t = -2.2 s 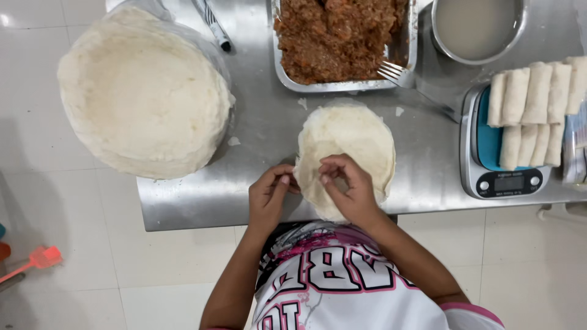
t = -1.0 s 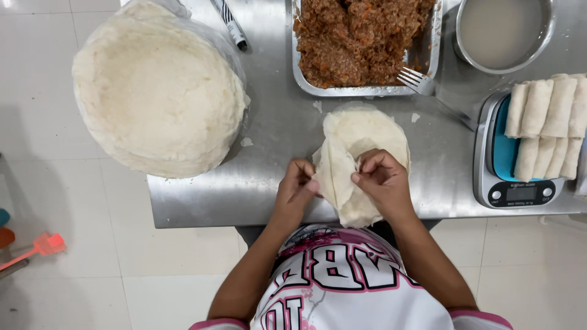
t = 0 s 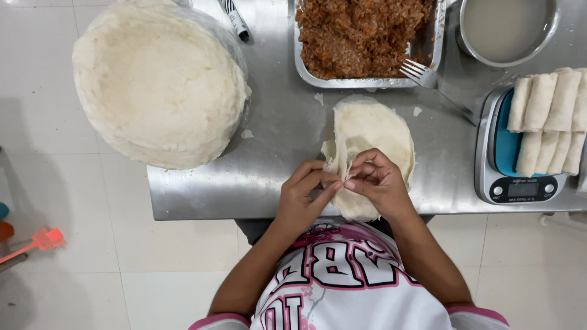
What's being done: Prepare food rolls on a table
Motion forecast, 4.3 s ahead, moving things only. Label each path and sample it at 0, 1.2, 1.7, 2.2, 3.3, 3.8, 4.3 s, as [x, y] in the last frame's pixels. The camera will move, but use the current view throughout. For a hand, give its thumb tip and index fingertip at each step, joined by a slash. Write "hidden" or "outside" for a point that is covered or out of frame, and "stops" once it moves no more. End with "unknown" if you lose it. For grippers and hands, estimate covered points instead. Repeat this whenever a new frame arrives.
small stack of round wrappers: [369, 156] [354, 156] [299, 147] [202, 107] stops
metal fork: [439, 90] [439, 90] [439, 90] [439, 90] [384, 182] [447, 73] [447, 73]
spring roll wrapper: hidden [371, 158] [425, 156] [378, 155] [355, 135] [351, 133] [359, 124]
left hand: [341, 182]/[340, 178] [309, 167]/[319, 139] [248, 135]/[239, 129] [338, 166]/[364, 136] [364, 177]/[360, 185] [355, 167]/[352, 155] [340, 153]/[351, 144]
right hand: [345, 184]/[356, 164] [392, 177]/[384, 151] [449, 174]/[479, 130] [431, 113]/[457, 76] [396, 193]/[383, 184] [369, 166]/[365, 155] [372, 147]/[389, 136]

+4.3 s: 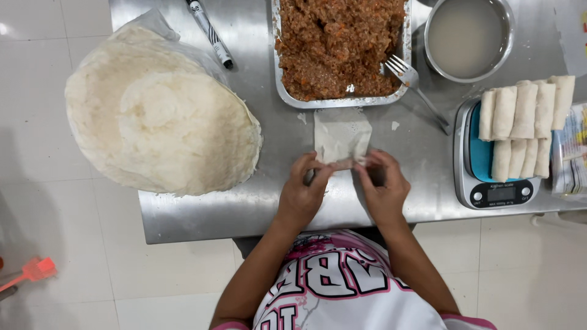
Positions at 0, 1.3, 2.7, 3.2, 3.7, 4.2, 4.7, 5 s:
small stack of round wrappers: [190, 134] [190, 134] [190, 134] [190, 134] [190, 134] [190, 134] [324, 167] [333, 171]
metal fork: [418, 92] [420, 88] [426, 72] stops
spring roll wrapper: [341, 142] [356, 156] [362, 158] [360, 150] [371, 136] [458, 167] [492, 162] [489, 164]
left hand: [325, 170]/[335, 162] [351, 179]/[351, 172] [356, 150]/[351, 152] [347, 142]/[344, 144] [355, 140]/[363, 128] [265, 169]/[237, 146] [366, 225]/[372, 204] [287, 192]/[274, 194]
right hand: [356, 163]/[370, 152] [387, 120]/[421, 97] [376, 145]/[372, 146] [374, 152]/[375, 145] [378, 131]/[377, 129] [459, 174]/[469, 174] [491, 196]/[493, 164] [314, 227]/[315, 197]

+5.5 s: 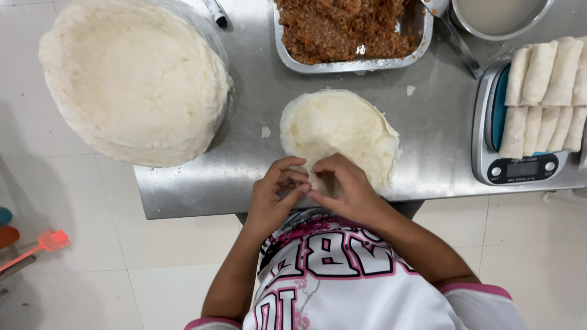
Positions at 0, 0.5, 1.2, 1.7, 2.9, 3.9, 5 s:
small stack of round wrappers: [339, 145] [350, 138] [295, 142] [179, 116] [179, 111] stops
metal fork: [451, 32] [451, 32] [451, 32] [451, 32] [418, 39] [414, 42] [456, 47]
spring roll wrapper: hidden hidden [370, 137] [498, 164] [344, 127] [344, 132] [346, 128]
left hand: [308, 185]/[304, 162] [312, 175]/[310, 161] [268, 147]/[266, 144] [173, 107]/[161, 90] [327, 176]/[343, 173] [345, 177]/[345, 178] [342, 176]/[352, 168]
right hand: [309, 192]/[315, 169] [330, 162]/[324, 167] [375, 142]/[394, 104] [507, 186]/[566, 141] [475, 47]/[431, 31] [452, 57]/[457, 61] [489, 78]/[472, 51]

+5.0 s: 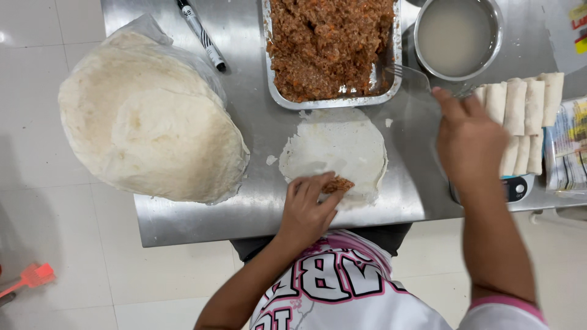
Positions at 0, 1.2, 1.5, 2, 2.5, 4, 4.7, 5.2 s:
metal fork: [424, 86] [421, 102] stops
spring roll wrapper: [334, 156] [337, 145] [335, 143] [336, 145] [338, 145] [332, 175] [333, 168] [552, 151]
left hand: [332, 200]/[340, 193] [321, 175]/[308, 167] [317, 177]/[314, 176] [335, 182]/[339, 167] [336, 177]/[338, 168] [317, 160]/[317, 160] [338, 175]/[335, 148] [227, 159]/[228, 172]
right hand: [454, 112]/[438, 90] [361, 173]/[373, 168] [360, 175]/[364, 170] [346, 175]/[341, 166] [340, 175]/[341, 167] [338, 155]/[345, 161] [340, 167]/[335, 158] [547, 162]/[559, 155]

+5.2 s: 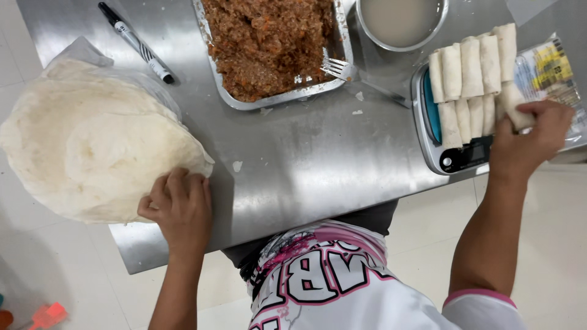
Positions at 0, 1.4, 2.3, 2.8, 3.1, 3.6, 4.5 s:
small stack of round wrappers: [138, 165] [306, 159] [316, 159] [313, 162] [318, 163] [317, 163] [258, 167]
spring roll wrapper: [516, 106] [501, 110] stops
left hand: [192, 173]/[196, 186] [267, 184]/[262, 175] [294, 199]/[284, 186] [287, 193]/[272, 178] [277, 190]/[272, 192] [282, 171]/[282, 156] [229, 180]/[245, 171]
right hand: [514, 118]/[524, 109] [270, 200]/[280, 172] [294, 197]/[305, 177] [300, 191]/[308, 180] [312, 177]/[326, 173] [315, 174]/[303, 174] [328, 172]/[329, 141]

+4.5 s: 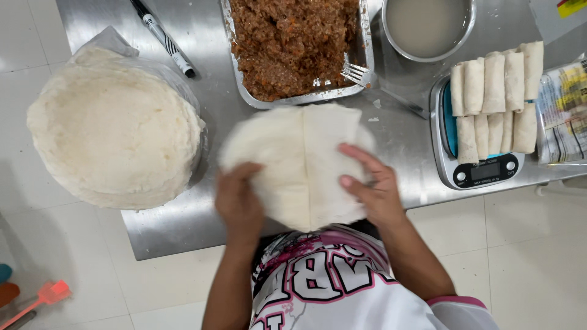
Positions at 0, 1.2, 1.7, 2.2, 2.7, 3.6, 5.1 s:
small stack of round wrappers: [271, 165] [114, 137] stops
metal fork: [385, 90] [368, 68] [360, 76] [365, 171] [368, 86] [387, 72] [387, 72]
spring roll wrapper: [338, 163] [306, 149] [315, 147] [310, 143] [313, 147] [313, 135] [318, 133]
left hand: [241, 176]/[258, 168] [367, 175]/[360, 129] [313, 199]/[314, 198] [318, 188]/[320, 186] [318, 193]/[325, 187] [303, 160]/[271, 154] [303, 123]/[304, 128]
right hand: [340, 176]/[344, 144] [364, 63]/[354, 63] [386, 83]/[366, 76] [380, 179]/[366, 169] [403, 92]/[376, 83] [343, 149]/[359, 145] [332, 119]/[337, 107]

